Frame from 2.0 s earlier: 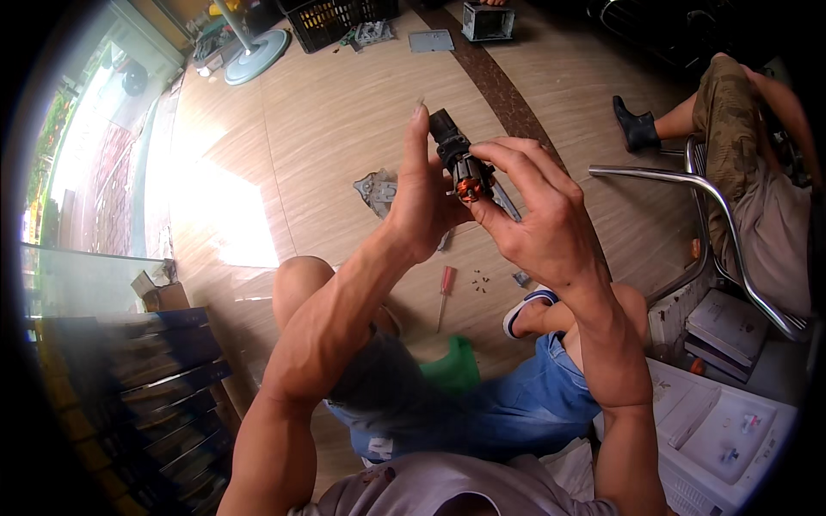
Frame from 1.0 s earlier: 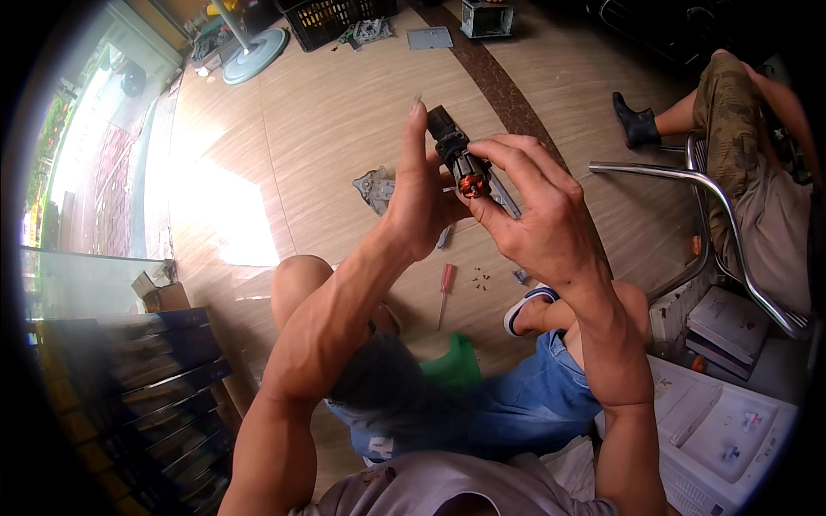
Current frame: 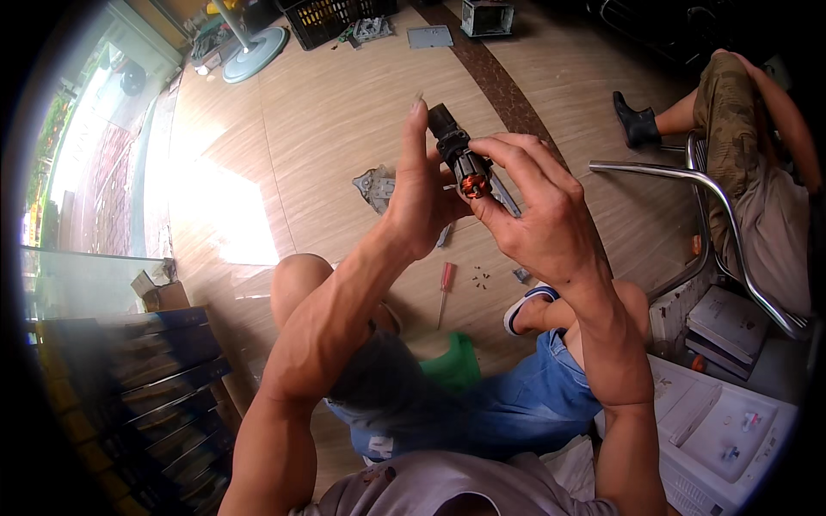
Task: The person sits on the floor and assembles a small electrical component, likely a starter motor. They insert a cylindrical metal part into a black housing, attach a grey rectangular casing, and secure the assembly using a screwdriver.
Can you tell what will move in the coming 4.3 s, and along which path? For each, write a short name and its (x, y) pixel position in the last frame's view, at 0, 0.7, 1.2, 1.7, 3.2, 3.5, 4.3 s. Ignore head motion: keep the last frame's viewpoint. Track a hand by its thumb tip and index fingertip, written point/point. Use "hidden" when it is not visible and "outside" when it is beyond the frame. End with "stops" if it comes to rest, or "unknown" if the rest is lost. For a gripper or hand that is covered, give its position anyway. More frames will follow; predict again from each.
black gearbox housing with armature: (457, 150) (456, 151) (443, 147) (440, 160) (456, 148) (458, 162) (422, 205)
left hand: (408, 104)/(481, 153) (408, 106)/(482, 152) (396, 107)/(478, 143) (395, 123)/(475, 152) (423, 110)/(468, 144) (426, 121)/(467, 144) (400, 143)/(431, 181)

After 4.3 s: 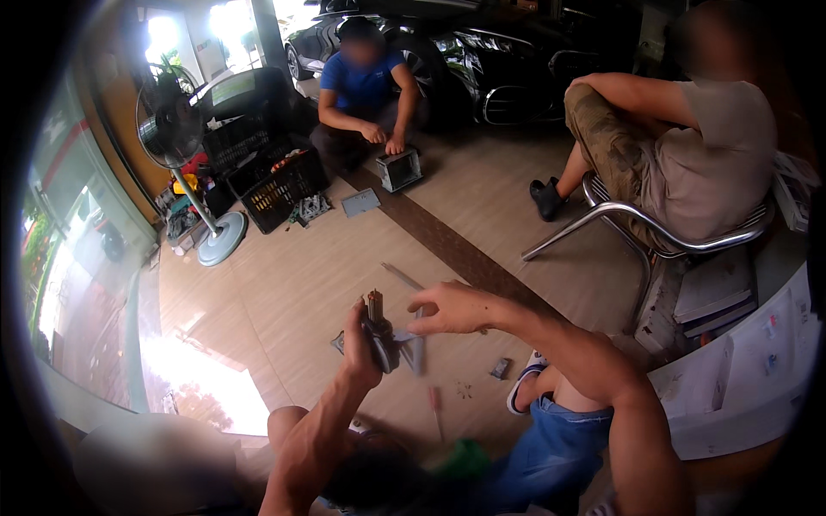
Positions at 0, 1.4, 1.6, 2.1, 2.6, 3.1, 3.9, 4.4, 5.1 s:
black gearbox housing with armature: (381, 339) (390, 346) (391, 349) (400, 334) (406, 334) (412, 331) (406, 332) (409, 330) (404, 325)
left hand: (351, 299)/(381, 320) (373, 307)/(392, 332) (375, 313)/(395, 333) (392, 298)/(408, 312) (398, 300)/(416, 324) (398, 302)/(412, 331) (393, 294)/(409, 329) (396, 291)/(405, 326) (400, 302)/(399, 303)
right hand: (413, 332)/(415, 313) (457, 323)/(458, 307) (442, 331)/(437, 312) (405, 313)/(407, 301) (417, 322)/(415, 308) (424, 326)/(424, 312) (419, 324)/(420, 309) (422, 322)/(422, 311) (416, 322)/(416, 305)

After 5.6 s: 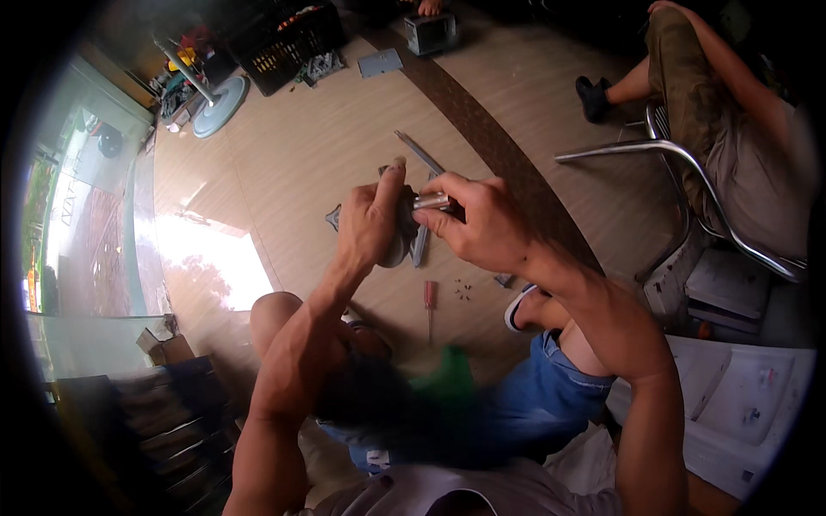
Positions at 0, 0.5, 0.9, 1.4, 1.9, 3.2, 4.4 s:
black gearbox housing with armature: (405, 217) (404, 213) (383, 214) (326, 240) (346, 238) (370, 234) (399, 216)
grey metal motor casing: (503, 279) (503, 279) (503, 279) (503, 279) (510, 278) (528, 156) (516, 137)
left hand: (391, 164)/(405, 206) (381, 152)/(406, 186) (353, 143)/(387, 177) (288, 191)/(326, 215) (302, 190)/(335, 207) (338, 177)/(373, 209) (368, 158)/(406, 197)
right hand: (420, 214)/(426, 191) (419, 205)/(429, 189) (417, 181)/(423, 184) (502, 228)/(516, 224) (501, 271)/(519, 275) (557, 110)/(520, 133) (554, 125)/(520, 128)

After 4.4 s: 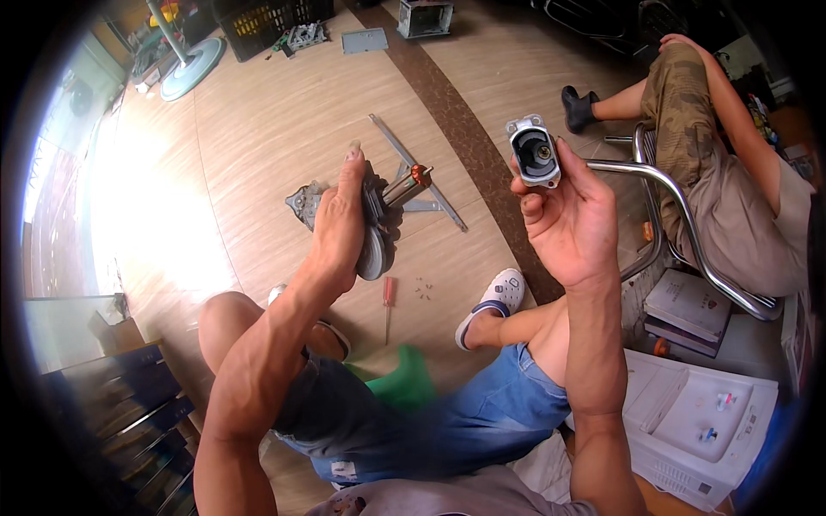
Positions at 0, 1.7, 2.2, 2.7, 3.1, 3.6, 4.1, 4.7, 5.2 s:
grey metal motor casing: (534, 152) (491, 193) (482, 186) (475, 181) (452, 197) (436, 201) (428, 206) (430, 214) (416, 225)
left hand: (351, 146)/(386, 194) (306, 154)/(377, 206) (325, 147)/(368, 185) (330, 144)/(378, 188) (332, 145)/(377, 191) (338, 142)/(385, 196) (336, 142)/(381, 198) stops
right hand: (570, 144)/(535, 140) (568, 161)/(543, 128) unknown

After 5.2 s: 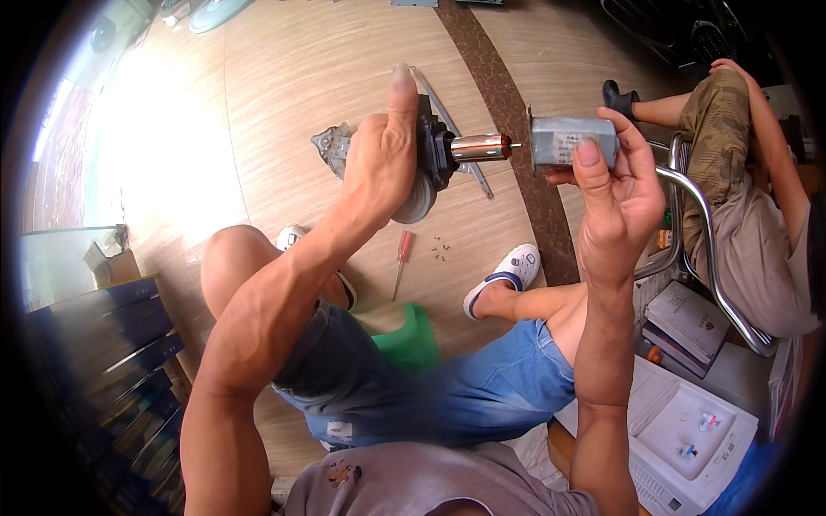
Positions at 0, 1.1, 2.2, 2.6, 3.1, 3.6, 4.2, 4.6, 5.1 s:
black gearbox housing with armature: (432, 155) (433, 155) (434, 153) (435, 153) (440, 157) (431, 147) (445, 154) (442, 157) (450, 165)
grey metal motor casing: (572, 142) hidden (558, 147) (554, 147) (550, 147) (542, 148) (502, 151) (499, 156) (517, 151)
left hand: (404, 74)/(428, 145) (402, 79)/(419, 146) (400, 71)/(414, 161) (400, 72)/(416, 155) (410, 73)/(418, 153) (404, 63)/(408, 147) (427, 66)/(424, 149) (412, 71)/(416, 150) (437, 84)/(436, 161)

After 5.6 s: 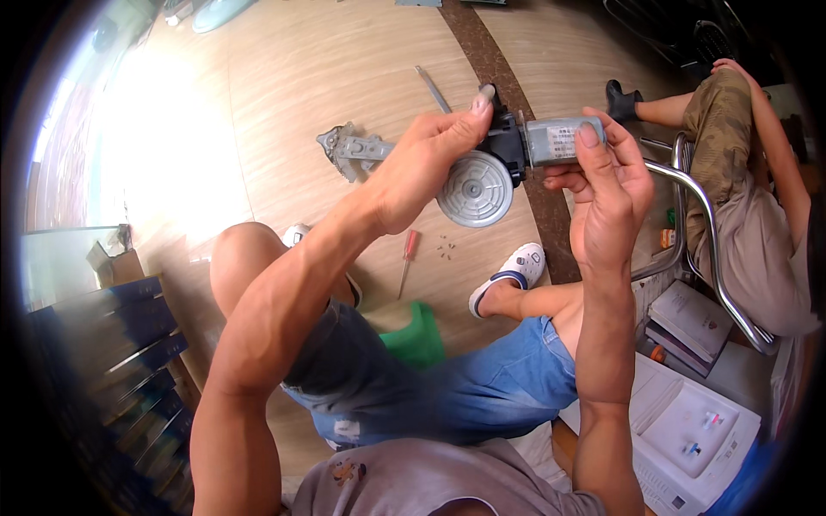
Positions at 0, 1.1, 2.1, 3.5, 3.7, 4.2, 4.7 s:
black gearbox housing with armature: (488, 164) (488, 205) (487, 200) (495, 203) (507, 200) (509, 202) (491, 200)
grey metal motor casing: (563, 142) (549, 191) (545, 193) (553, 185) (561, 185) (564, 190) (549, 187)
left hand: (476, 97)/(500, 145) (496, 136)/(479, 204) (492, 130)/(479, 196) (506, 126)/(471, 198) (522, 124)/(484, 195) (522, 127)/(488, 196) (495, 122)/(471, 197)
right hand: (589, 127)/(583, 112) (598, 134)/(549, 166) (590, 141)/(556, 169) (594, 127)/(554, 159) (604, 130)/(563, 158) (619, 141)/(569, 164) (601, 134)/(556, 162)

